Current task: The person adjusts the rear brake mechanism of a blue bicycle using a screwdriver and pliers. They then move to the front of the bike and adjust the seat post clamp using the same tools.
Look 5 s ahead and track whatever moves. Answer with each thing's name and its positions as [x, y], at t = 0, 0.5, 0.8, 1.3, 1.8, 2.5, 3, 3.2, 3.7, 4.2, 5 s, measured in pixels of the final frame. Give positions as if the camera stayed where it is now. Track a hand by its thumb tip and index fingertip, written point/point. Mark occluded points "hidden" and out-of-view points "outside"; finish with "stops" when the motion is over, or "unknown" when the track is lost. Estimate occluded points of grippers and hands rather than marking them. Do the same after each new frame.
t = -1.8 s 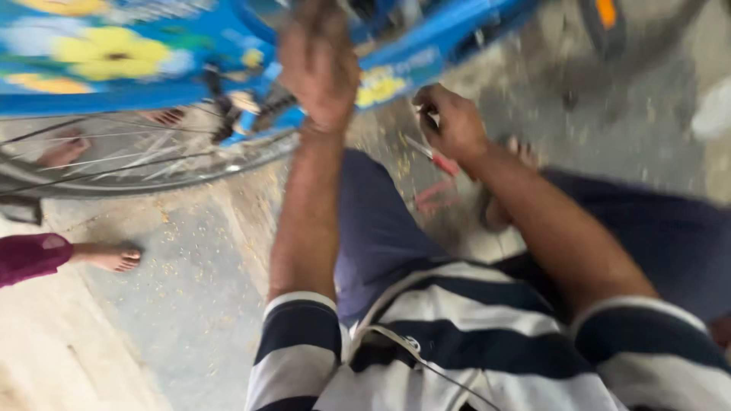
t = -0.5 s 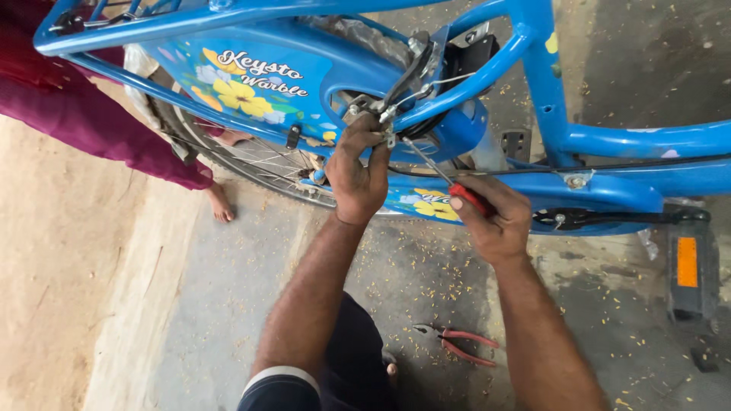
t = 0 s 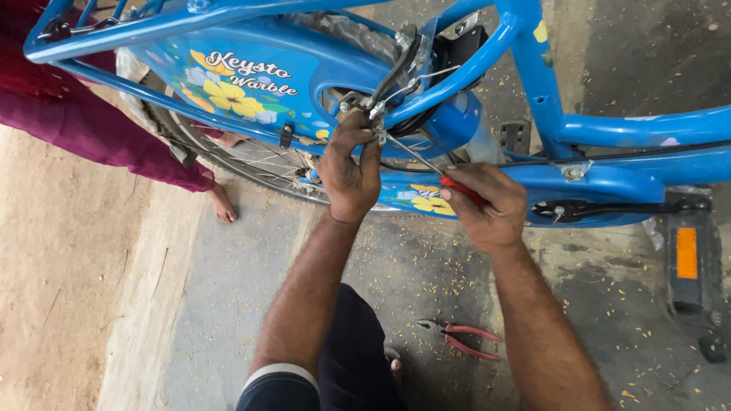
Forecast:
short red-handled screwdriver: [441, 177] [428, 183] [427, 182] [436, 177] [433, 184] [429, 178] [430, 174] [435, 184] [428, 188] stops
left hand: [375, 137]/[365, 133] [374, 139]/[358, 124] [374, 139]/[359, 119] [377, 140]/[360, 116] [380, 142]/[361, 111] [371, 130]/[364, 110] [373, 123]/[372, 120] [373, 125]/[373, 119] [375, 124]/[373, 118] [376, 118]/[370, 115] [373, 117]/[366, 118]
right hand: [444, 191]/[452, 171] [437, 190]/[435, 184] [436, 190]/[437, 186] [439, 188]/[449, 177] [442, 188]/[443, 176] [431, 191]/[438, 175] [432, 188]/[439, 178] [443, 191]/[441, 175] [438, 191]/[436, 177] [433, 200]/[441, 179] [433, 192]/[433, 178]

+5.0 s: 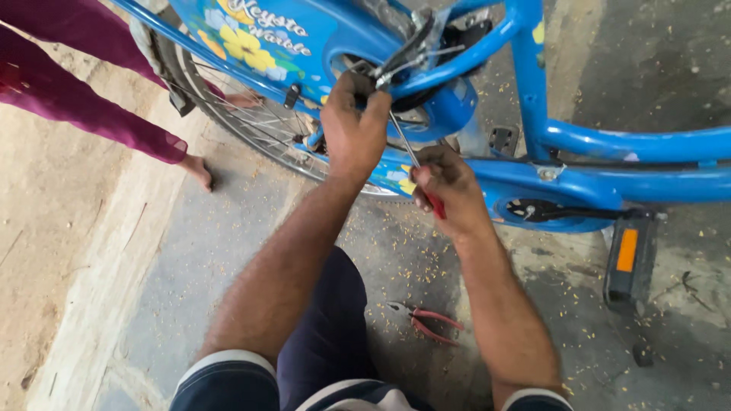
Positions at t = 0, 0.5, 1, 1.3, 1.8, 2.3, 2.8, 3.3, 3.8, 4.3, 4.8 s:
short red-handled screwdriver: [418, 168] [420, 162] [413, 167] [423, 153] [422, 160] [417, 163] [423, 160] [424, 156] [420, 155] stops
left hand: [378, 93]/[371, 93] [378, 94]/[371, 97] [378, 97]/[370, 99] [365, 94]/[373, 95] [369, 90]/[372, 95] [365, 88]/[375, 93] [357, 84]/[373, 86] [353, 88]/[371, 86] [355, 88]/[374, 86] [354, 90]/[372, 89] [357, 95]/[373, 91]

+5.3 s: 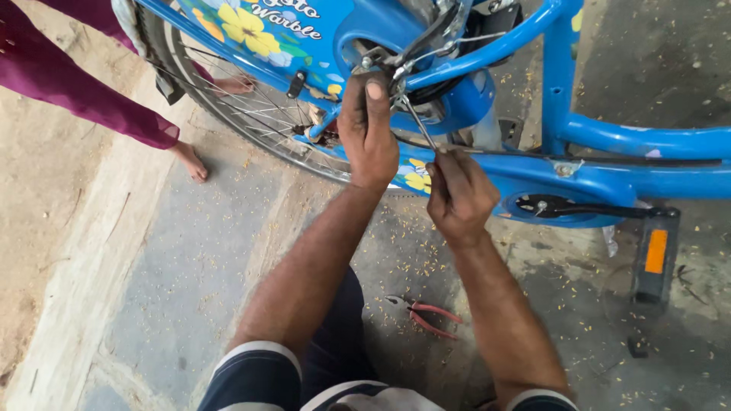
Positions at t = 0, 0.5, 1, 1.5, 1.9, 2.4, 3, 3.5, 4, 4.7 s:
short red-handled screwdriver: [436, 152] [440, 153] [402, 240] [476, 256] stops
red-handled pliers: [421, 313] [421, 313] [421, 313] [416, 312] [408, 297] [491, 188] [519, 118] [531, 127] [537, 145] [431, 150]
left hand: [371, 89]/[386, 84] [381, 91]/[389, 86] [390, 95]/[387, 77] [382, 120]/[377, 121] [412, 113]/[419, 88] [422, 111]/[430, 83] [421, 113]/[427, 87] [423, 112]/[430, 88] [426, 109]/[426, 89] [442, 99]/[434, 70]
right hand: [432, 168]/[442, 155] [435, 164]/[446, 150] [387, 236]/[390, 228] [406, 306]/[415, 291] [391, 286]/[404, 284] [494, 224]/[498, 189] [537, 145]/[556, 106] [605, 151]/[638, 143] [576, 202]/[596, 156] [467, 194]/[454, 146]

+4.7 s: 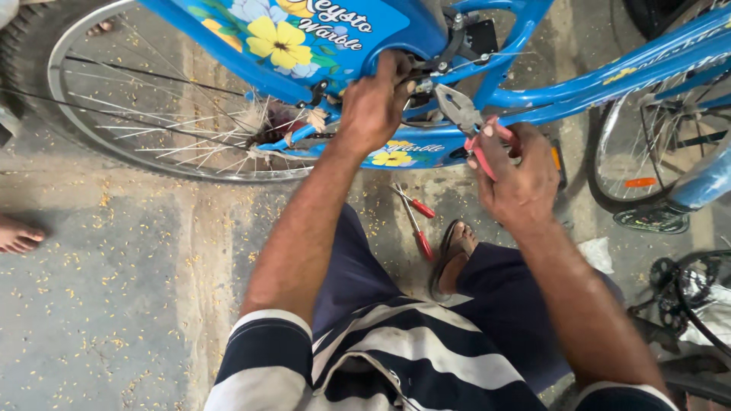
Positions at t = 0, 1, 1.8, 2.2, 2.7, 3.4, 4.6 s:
short red-handled screwdriver: [413, 202] [413, 202] [413, 202] [413, 202] [412, 200] [375, 207] [391, 153]
red-handled pliers: [476, 129] [480, 131] [460, 128] [391, 235] [378, 253] stops
left hand: [406, 86]/[400, 63] [411, 78]/[401, 59] [408, 81]/[397, 62] [404, 103]/[404, 78] [391, 109]/[371, 86] [387, 115]/[376, 88] [378, 114]/[360, 88]
right hand: [473, 154]/[483, 123] [483, 154]/[493, 123] [479, 173]/[467, 126] [399, 254]/[388, 222] [409, 203]/[410, 197] [393, 179]/[383, 177] [397, 165]/[399, 145]

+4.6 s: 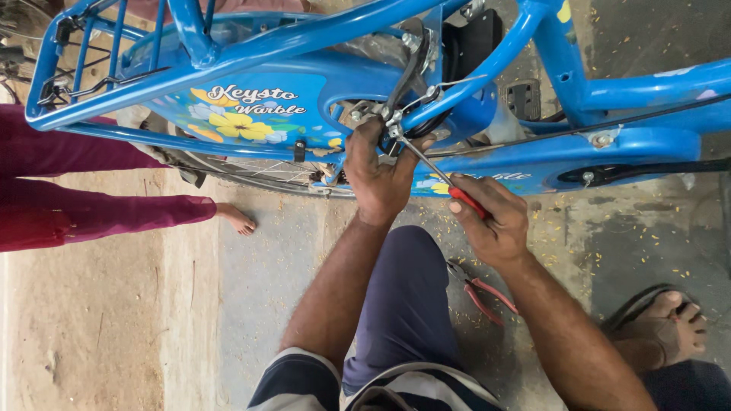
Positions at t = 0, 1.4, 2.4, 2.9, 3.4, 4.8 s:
short red-handled screwdriver: [449, 186] [453, 194] [478, 302] stops
long red-handled screwdriver: [520, 261] [520, 261] [520, 261] [534, 271] [516, 311] [471, 281]
left hand: [427, 140]/[385, 121] [432, 138]/[393, 121] [416, 144]/[383, 115] [445, 142]/[411, 110] [444, 128]/[414, 100] [458, 125]/[415, 101]
right hand: [451, 202]/[458, 176] [452, 205]/[449, 189] [461, 263]/[471, 254] [516, 271]/[534, 270] [541, 371]/[562, 329] [491, 333]/[523, 284]

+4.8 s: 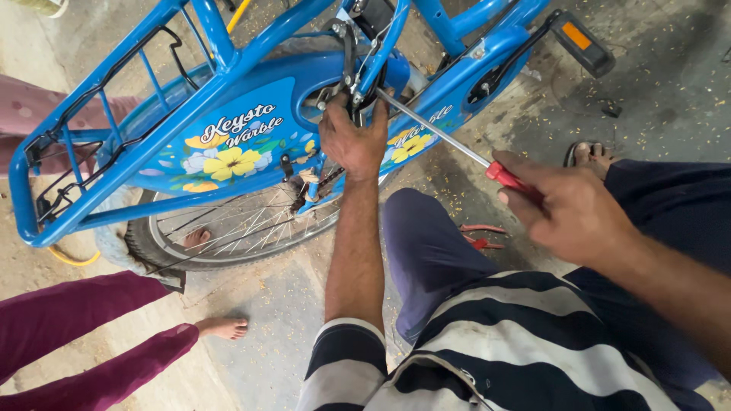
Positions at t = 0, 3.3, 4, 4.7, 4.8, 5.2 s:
long red-handled screwdriver: [468, 154] [475, 202] outside outside outside [238, 337]
left hand: [383, 97]/[346, 94] [232, 48]/outside outside/[417, 380] outside outside outside
right hand: [502, 194]/[497, 152] [517, 206]/[505, 196] outside outside outside [192, 390]/[240, 407]

